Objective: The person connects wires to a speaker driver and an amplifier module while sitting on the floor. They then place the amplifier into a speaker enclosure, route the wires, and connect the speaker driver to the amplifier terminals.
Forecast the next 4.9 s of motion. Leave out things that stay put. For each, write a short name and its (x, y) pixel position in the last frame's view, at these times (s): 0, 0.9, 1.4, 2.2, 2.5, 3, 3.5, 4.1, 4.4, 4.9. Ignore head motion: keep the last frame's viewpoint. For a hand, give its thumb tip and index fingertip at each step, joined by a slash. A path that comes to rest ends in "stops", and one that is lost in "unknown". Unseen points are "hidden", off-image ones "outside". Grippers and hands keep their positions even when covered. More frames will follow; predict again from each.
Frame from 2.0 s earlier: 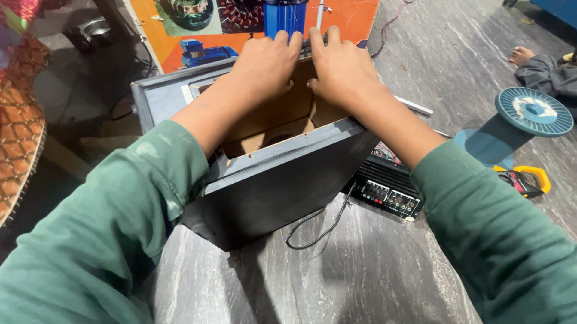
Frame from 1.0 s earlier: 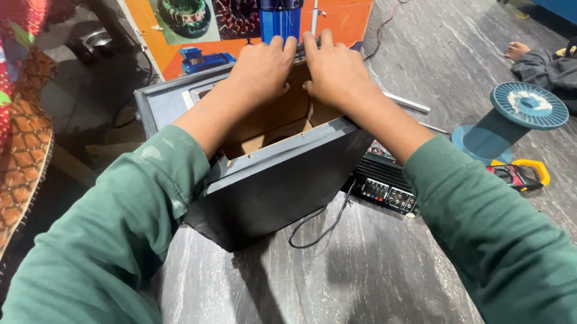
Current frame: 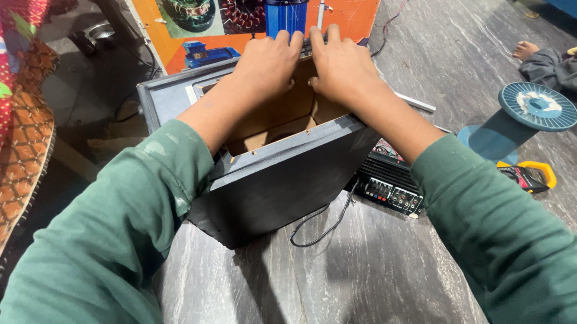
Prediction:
left hand: (290, 80)/(293, 42) (290, 81)/(294, 41) (290, 80)/(294, 41) (292, 80)/(294, 42) (291, 80)/(293, 44) (304, 112)/(292, 63) (310, 124)/(293, 52) (292, 94)/(294, 51) stops
right hand: (315, 86)/(317, 28) (315, 86)/(318, 28) (315, 85)/(318, 27) (316, 85)/(319, 27) (310, 81)/(313, 31) (293, 71)/(277, 26) (296, 59)/(303, 43) (298, 63)/(303, 39) (303, 63)/(302, 37) (300, 68)/(303, 49)

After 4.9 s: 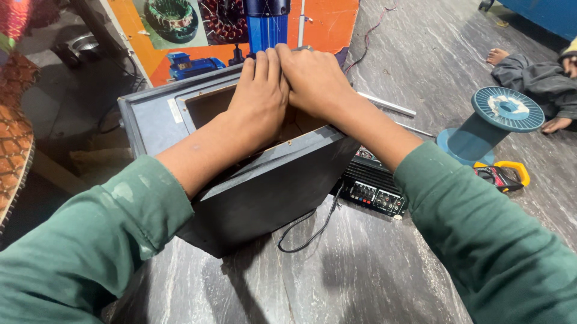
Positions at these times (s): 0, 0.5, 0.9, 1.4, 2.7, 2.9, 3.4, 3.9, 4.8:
round speaker driver: hidden (408, 266) (408, 266) hidden (370, 228) (368, 227) (374, 237) (368, 236) (376, 244)
left hand: (277, 103)/(278, 61) (303, 114)/(287, 68) (387, 235)/(389, 201) (382, 276)/(385, 262) (353, 242)/(360, 238) (343, 240)/(355, 238) (356, 246)/(361, 237) (356, 233)/(366, 229) (374, 211)/(364, 215)
right hand: (284, 77)/(286, 59) (288, 80)/(285, 53) (273, 89)/(277, 57) (273, 92)/(276, 56) (333, 61)/(333, 57) (353, 131)/(349, 126) (370, 226)/(356, 201) (365, 225)/(359, 219) (376, 210)/(372, 215)

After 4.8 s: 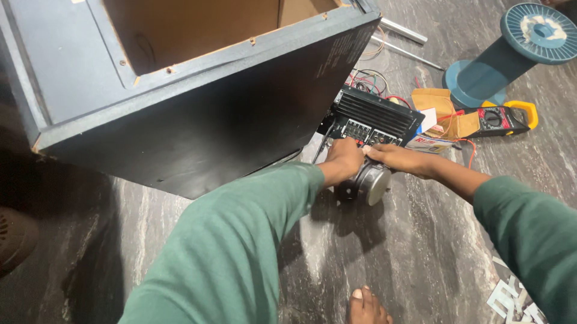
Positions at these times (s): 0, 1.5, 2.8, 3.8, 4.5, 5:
round speaker driver: (364, 183) (346, 174) (337, 176) stops
left hand: (365, 150)/(355, 153) (361, 146)/(353, 151) (349, 143)/(346, 156) stops
right hand: (368, 149)/(363, 154) (367, 154)/(363, 155) (375, 175)/(372, 172) (358, 170)/(357, 157) (360, 164)/(360, 158) (362, 163)/(363, 159)

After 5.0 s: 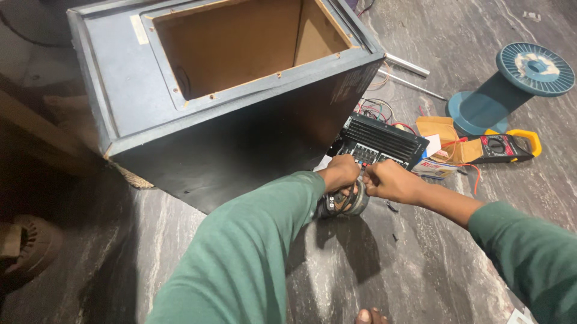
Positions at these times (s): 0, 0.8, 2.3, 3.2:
round speaker driver: (347, 198) (346, 198) (367, 196) (352, 178)
left hand: (358, 165)/(355, 180) (359, 168)/(355, 182) (359, 216)/(360, 204) (330, 192)/(338, 183)
right hand: (369, 187)/(371, 183) (395, 205)/(390, 201) (383, 222)/(379, 219) (370, 190)/(376, 179)

